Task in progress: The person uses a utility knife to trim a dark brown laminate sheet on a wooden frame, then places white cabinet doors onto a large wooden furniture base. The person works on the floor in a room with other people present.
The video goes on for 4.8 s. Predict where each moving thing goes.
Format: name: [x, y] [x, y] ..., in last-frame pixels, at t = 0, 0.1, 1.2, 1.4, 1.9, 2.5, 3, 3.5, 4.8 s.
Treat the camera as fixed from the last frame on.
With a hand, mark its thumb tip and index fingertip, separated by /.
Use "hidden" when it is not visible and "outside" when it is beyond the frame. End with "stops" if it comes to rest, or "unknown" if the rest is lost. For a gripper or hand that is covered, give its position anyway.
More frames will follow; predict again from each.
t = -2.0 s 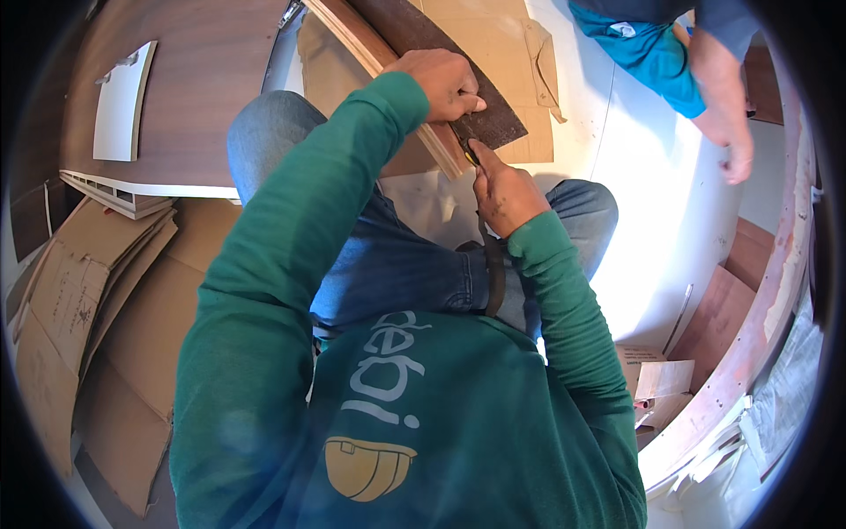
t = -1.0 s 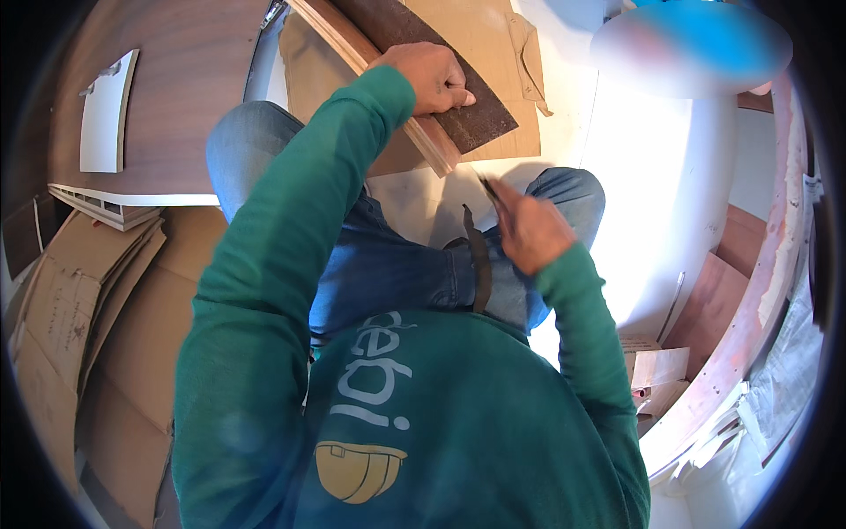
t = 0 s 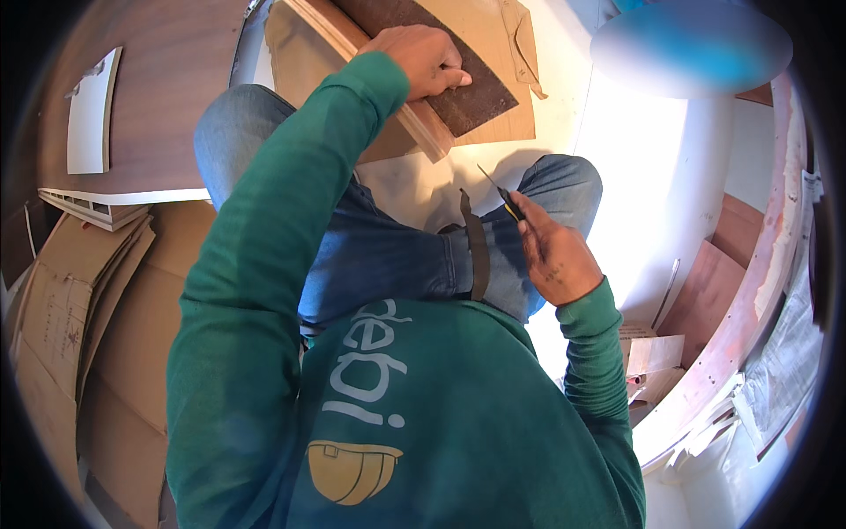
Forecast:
black and yellow utility knife: [510, 204] [507, 200] [487, 164] [517, 194] [434, 106] [473, 139] [506, 175] [476, 153] [527, 64]
dark brown laminate sheet: [407, 17] [410, 17] [414, 12] [414, 16] [412, 15] [422, 11] [426, 18] [418, 21] [405, 25]
plywood panel with hinges: [360, 48] [359, 46] [360, 40] [359, 42] [354, 39] [365, 36] [369, 37] [358, 43] [337, 32]
left hand: [462, 78]/[432, 79] [465, 76]/[441, 74] [474, 73]/[438, 72] [483, 75]/[443, 77] [487, 47]/[440, 77] [505, 53]/[452, 74] [509, 42]/[455, 79] [495, 53]/[451, 77] [387, 31]/[391, 9]
right hand: [525, 226]/[519, 193] [521, 222]/[515, 187] [498, 190]/[491, 164] [530, 216]/[526, 185] [448, 122]/[440, 102] [488, 156]/[482, 133] [525, 197]/[516, 168] [491, 170]/[481, 151] [482, 92]/[501, 93]

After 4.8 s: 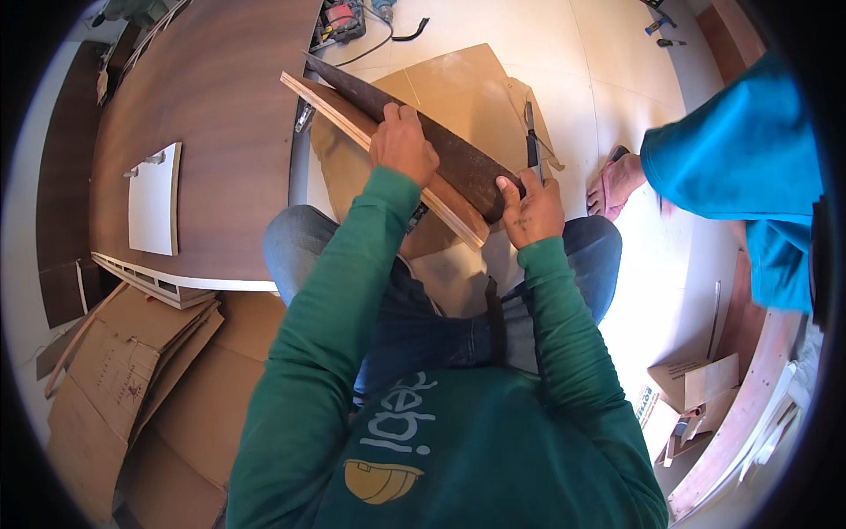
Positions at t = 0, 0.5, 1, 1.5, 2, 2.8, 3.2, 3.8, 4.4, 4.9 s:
black and yellow utility knife: [533, 148] [575, 200] [477, 206] hidden hidden hidden [512, 233] [418, 153] [472, 200] [529, 256]
dark brown laminate sheet: [430, 135] [432, 139] [438, 128] [425, 107] [439, 133] [437, 126] [443, 137] [444, 127] [448, 127] [447, 139]
plywood panel with hinges: [377, 148] [396, 159] [392, 149] [395, 153] [397, 159] [400, 165] stops
left hand: [416, 142]/[416, 122] [405, 151]/[424, 125] [410, 147]/[437, 119] [410, 145]/[443, 119] [407, 155]/[444, 121] [406, 150]/[447, 120] [403, 152]/[445, 118] [411, 144]/[444, 116] [406, 130]/[447, 111] [416, 155]/[457, 118]
right hand: [502, 183]/[518, 179] [576, 230]/[583, 209] [500, 240]/[488, 188] [446, 173]/[435, 161] [520, 237]/[509, 221] [448, 181]/[445, 174] [549, 262]/[531, 229] [439, 179]/[428, 148] [461, 193]/[461, 190] [562, 281]/[543, 250]

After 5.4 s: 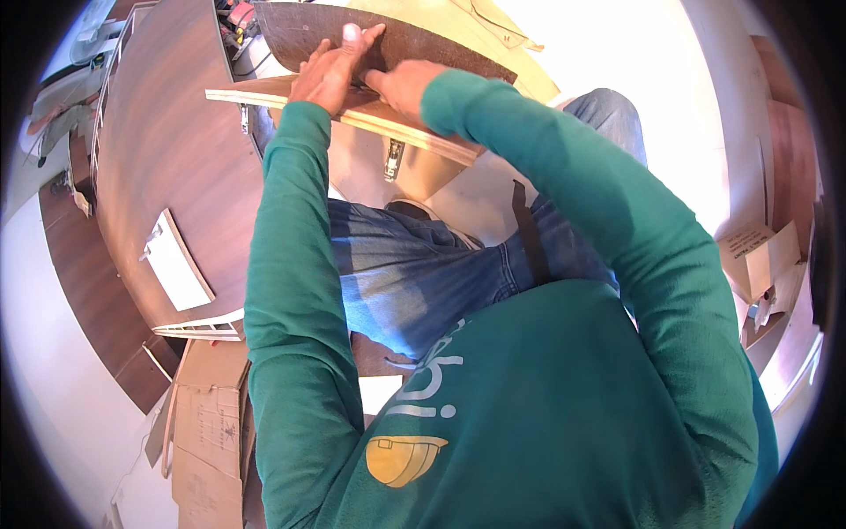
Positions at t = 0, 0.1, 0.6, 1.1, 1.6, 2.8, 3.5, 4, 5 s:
black and yellow utility knife: [362, 85] [365, 84] [427, 102] [523, 142] [433, 114] hidden [470, 132] [452, 135] [461, 130]
dark brown laminate sheet: [386, 42] [392, 38] [380, 33] [398, 59] [386, 54] hidden [366, 43] [371, 48] [362, 62]
left hand: [357, 36]/[377, 26] [353, 28]/[382, 23] [364, 32]/[375, 24] [397, 72]/[380, 33] [363, 90]/[389, 37] unknown
right hand: [393, 102]/[373, 81] [386, 93]/[373, 81] [395, 101]/[395, 92] [564, 161]/[534, 134] [471, 136]/[447, 109] [375, 98]/[359, 82] [510, 153]/[490, 128] [465, 150]/[463, 124] [471, 148]/[477, 130]

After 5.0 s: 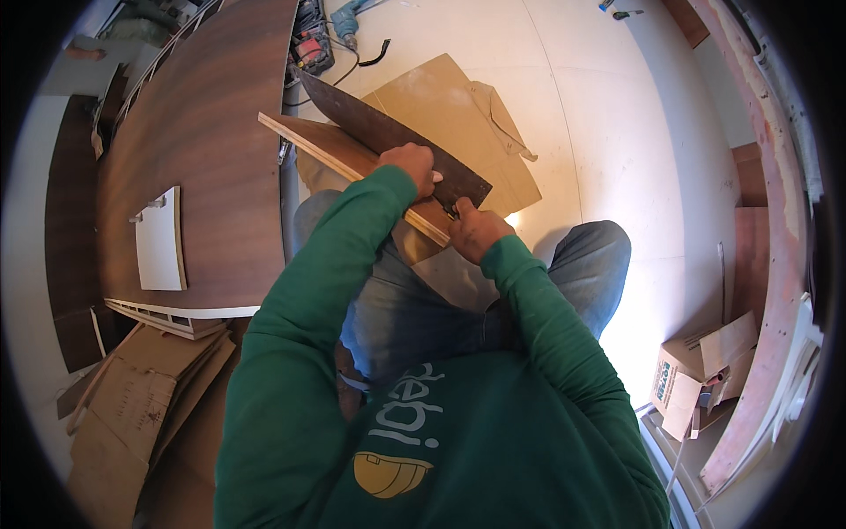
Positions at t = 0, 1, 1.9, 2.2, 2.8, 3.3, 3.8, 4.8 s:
black and yellow utility knife: [452, 212] [504, 247] [481, 233] [455, 213] [455, 219] [481, 234] [479, 234] [451, 207]
dark brown laminate sheet: [394, 135] [404, 133] [411, 129] [413, 127] [414, 129] [416, 133] [414, 132] [420, 129]
left hand: [437, 179]/[419, 173] [448, 175]/[429, 174] [455, 169]/[430, 171] [456, 168]/[435, 164] [424, 176]/[438, 170] [425, 176]/[440, 169] [453, 187]/[437, 164] [458, 149]/[445, 162]
right hand: [457, 226]/[464, 215] [519, 264]/[509, 243] [498, 247]/[490, 226] [469, 227]/[466, 210] [474, 234]/[463, 215] [497, 247]/[492, 234] [491, 250]/[486, 229] [468, 219]/[462, 205]

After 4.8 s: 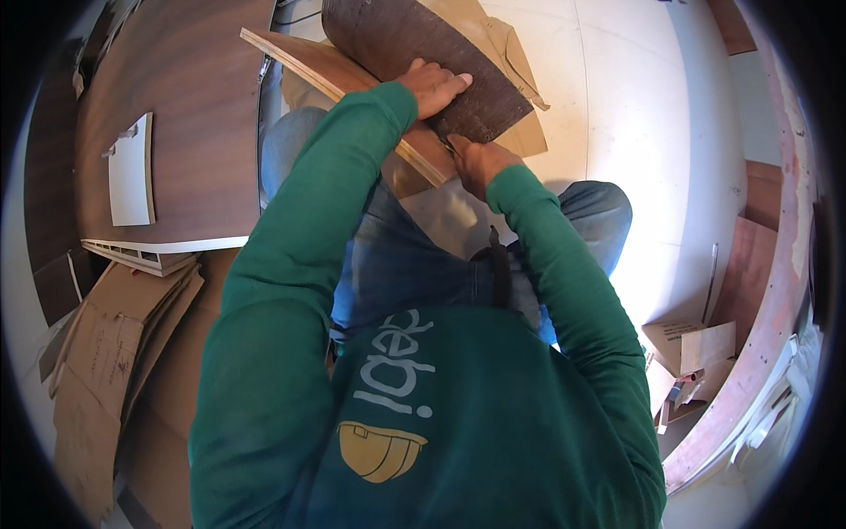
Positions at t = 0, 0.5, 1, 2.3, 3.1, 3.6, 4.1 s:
black and yellow utility knife: [448, 144] [462, 149] hidden hidden [538, 208] [527, 211] [483, 180]
plywood panel with hinges: [350, 86] [361, 92] [358, 95] [366, 103] [360, 95] [356, 100] [354, 93]
left hand: [465, 81]/[447, 95] [458, 54]/[441, 91] [453, 43]/[443, 86] [453, 46]/[449, 88] [461, 126]/[434, 90] [462, 123]/[440, 116] [466, 120]/[446, 115]
right hand: [466, 160]/[461, 143] [472, 163]/[477, 150] [418, 118]/[422, 114] [436, 130]/[432, 127] [551, 227]/[550, 209] [544, 238]/[551, 226] [497, 205]/[490, 174]

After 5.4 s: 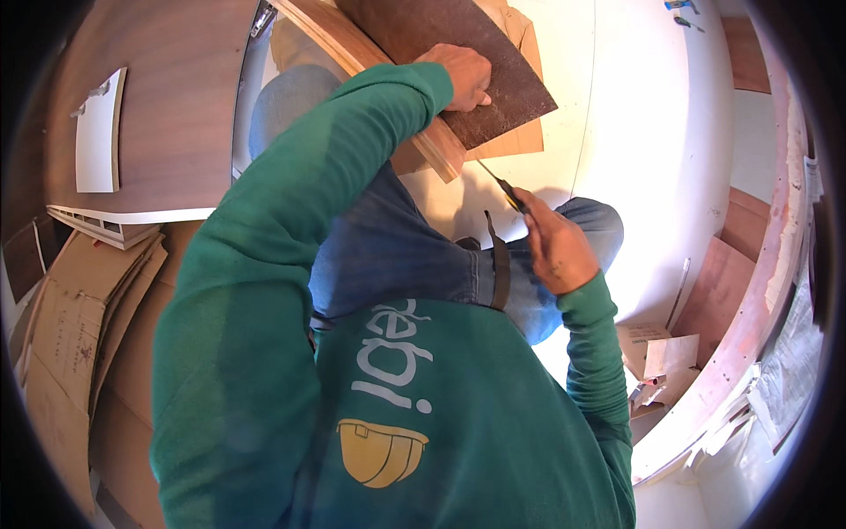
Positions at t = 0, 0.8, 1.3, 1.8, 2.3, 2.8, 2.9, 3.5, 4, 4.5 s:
black and yellow utility knife: [513, 197] [520, 195] [471, 153] [463, 134] [498, 191] [439, 105] [430, 96] [509, 174] [447, 111] [473, 144]
left hand: [484, 98]/[456, 95] [479, 90]/[464, 91] [453, 89]/[475, 91] [469, 84]/[474, 92] [487, 85]/[473, 92] [516, 60]/[470, 87] [515, 59]/[471, 86] [512, 68]/[475, 88] [513, 66]/[475, 88] [513, 75]/[478, 89]
right hand: [528, 220]/[520, 190] [533, 216]/[527, 190] [486, 171]/[481, 150] [479, 151]/[472, 130] [509, 190]/[503, 177] [446, 117]/[441, 100] [434, 107]/[431, 101] [523, 191]/[514, 172] [455, 127]/[448, 115] [490, 168]/[479, 147]

